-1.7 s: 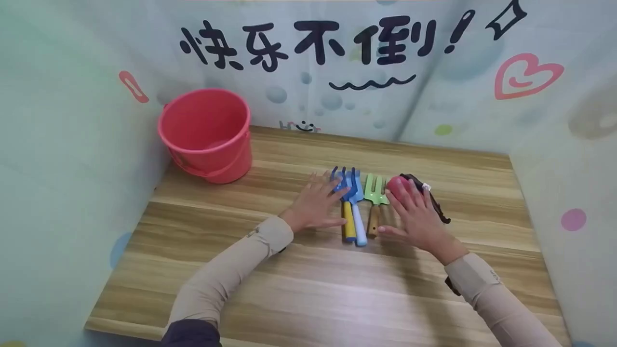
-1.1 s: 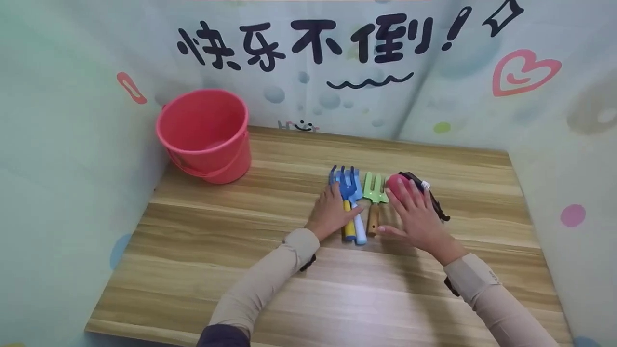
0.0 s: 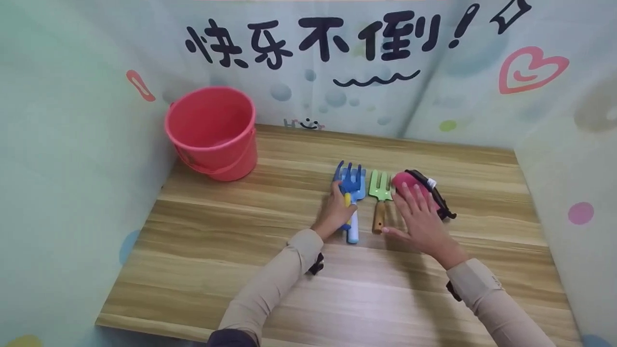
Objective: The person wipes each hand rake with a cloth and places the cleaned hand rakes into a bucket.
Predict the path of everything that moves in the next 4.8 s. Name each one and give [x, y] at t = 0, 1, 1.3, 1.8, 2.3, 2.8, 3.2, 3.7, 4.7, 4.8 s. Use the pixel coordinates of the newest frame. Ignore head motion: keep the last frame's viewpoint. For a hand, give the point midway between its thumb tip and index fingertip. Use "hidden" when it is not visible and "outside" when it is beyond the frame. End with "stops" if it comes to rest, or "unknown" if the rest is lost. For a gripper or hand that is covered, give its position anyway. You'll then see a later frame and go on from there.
dark blue hand rake with yellow handle: [348, 191] [344, 182] [341, 186] [330, 185] [327, 186] [326, 189] [330, 196] [343, 207] [353, 217] [353, 217]
pink cloth with black edge: [418, 191] [418, 191] [418, 191] [410, 189] [409, 198] [417, 214] [414, 226] [385, 228] [376, 229] [376, 229]
left hand: [345, 185] [337, 188] [333, 195] [324, 194] [322, 196] [320, 200] [323, 206] [335, 215] [345, 224] [345, 225]
right hand: [387, 205] [400, 188] [404, 183] [404, 184] [410, 196] [415, 200] [412, 208] [382, 211] [368, 212] [372, 212]

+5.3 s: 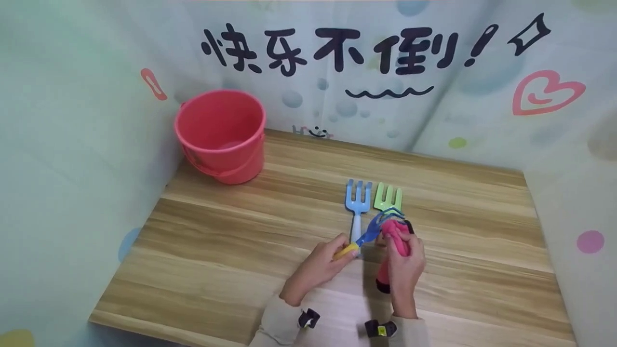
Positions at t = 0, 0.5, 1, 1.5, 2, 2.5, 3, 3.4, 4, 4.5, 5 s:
dark blue hand rake with yellow handle: [362, 241] [353, 232] [357, 228] [361, 231] [365, 237] [366, 244] [364, 242] [354, 236] [356, 231] [359, 232] [364, 239]
pink cloth with black edge: [394, 248] [427, 248] [382, 246] [382, 246] [391, 249] [402, 249] [410, 249] [424, 250] [395, 248] [381, 251] [386, 250]
right hand: [391, 229] [422, 227] [373, 230] [373, 229] [386, 229] [398, 229] [409, 228] [419, 228] [384, 231] [368, 237] [377, 231]

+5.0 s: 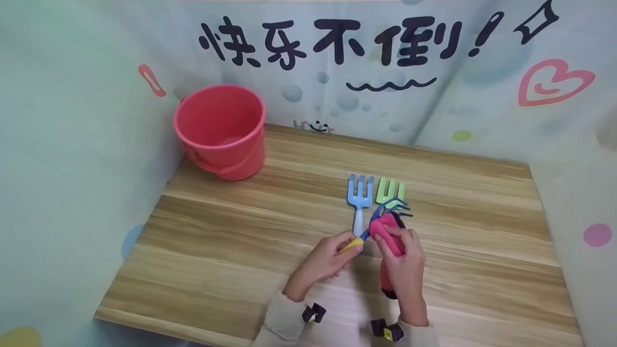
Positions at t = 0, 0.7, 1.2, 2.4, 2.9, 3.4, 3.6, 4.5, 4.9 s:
pink cloth with black edge: [389, 245] [401, 248] [431, 249] [385, 247] [392, 246] [400, 246] [407, 245] [395, 249] [392, 250]
right hand: [379, 226] [399, 226] [434, 224] [374, 227] [385, 225] [395, 223] [403, 223] [385, 228] [383, 228]

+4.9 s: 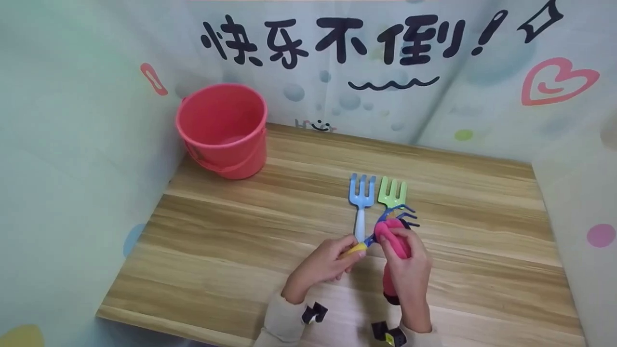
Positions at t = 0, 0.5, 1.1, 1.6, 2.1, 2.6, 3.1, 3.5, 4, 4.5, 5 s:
dark blue hand rake with yellow handle: [369, 241] [369, 243] [366, 238] [357, 229] [368, 235] [371, 244] [373, 245] [367, 239] [363, 234] [365, 240] [367, 243]
pink cloth with black edge: [394, 250] [399, 249] [404, 256] [415, 252] [385, 251] [388, 248] [403, 245] [424, 245] [393, 246] [376, 240] [384, 235]
left hand: [360, 249] [359, 250] [354, 245] [351, 238] [359, 247] [361, 252] [363, 252] [358, 247] [354, 243] [357, 239] [357, 247]
right hand: [385, 227] [397, 223] [409, 220] [413, 222] [371, 231] [377, 228] [396, 221] [418, 221] [383, 232] [362, 233] [373, 226]

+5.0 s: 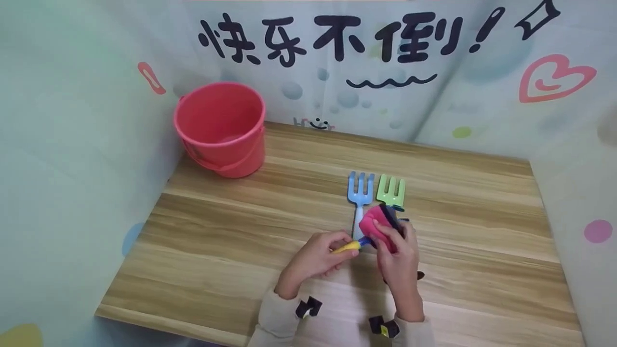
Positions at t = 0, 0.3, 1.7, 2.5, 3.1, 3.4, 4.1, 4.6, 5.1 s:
dark blue hand rake with yellow handle: [365, 240] [366, 242] [364, 237] [363, 247] [364, 250] [351, 223] [368, 217] [371, 223] [370, 232]
pink cloth with black edge: [383, 232] [390, 230] [378, 240] [382, 235] [403, 234] [420, 244] [380, 257] [388, 252] [405, 248]
left hand: [355, 244] [356, 246] [356, 238] [353, 250] [353, 253] [345, 229] [362, 221] [363, 229] [361, 237]
right hand: [372, 223] [381, 220] [365, 228] [374, 224] [401, 227] [419, 218] [381, 214] [396, 211] [416, 212]

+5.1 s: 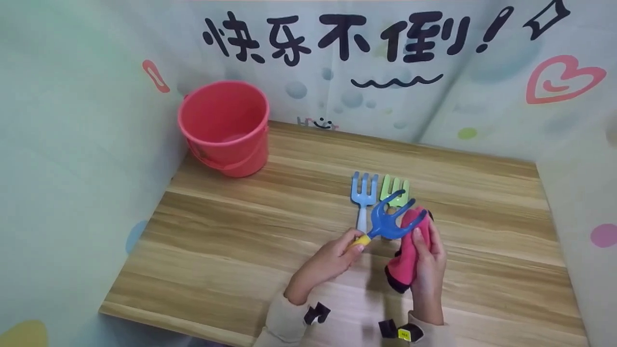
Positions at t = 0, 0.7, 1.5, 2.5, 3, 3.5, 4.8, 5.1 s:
dark blue hand rake with yellow handle: [373, 233] [362, 227] [369, 217] [373, 230] [369, 234] [374, 226] [382, 245] [376, 245]
pink cloth with black edge: [409, 250] [431, 243] [384, 261] [403, 252] [426, 245] [404, 255] [404, 257] [413, 254]
left hand: [364, 238] [354, 229] [365, 224] [365, 237] [359, 240] [364, 231] [374, 246] [365, 250]
right hand: [420, 213] [436, 214] [385, 219] [417, 214] [427, 215] [407, 218] [418, 218] [426, 216]

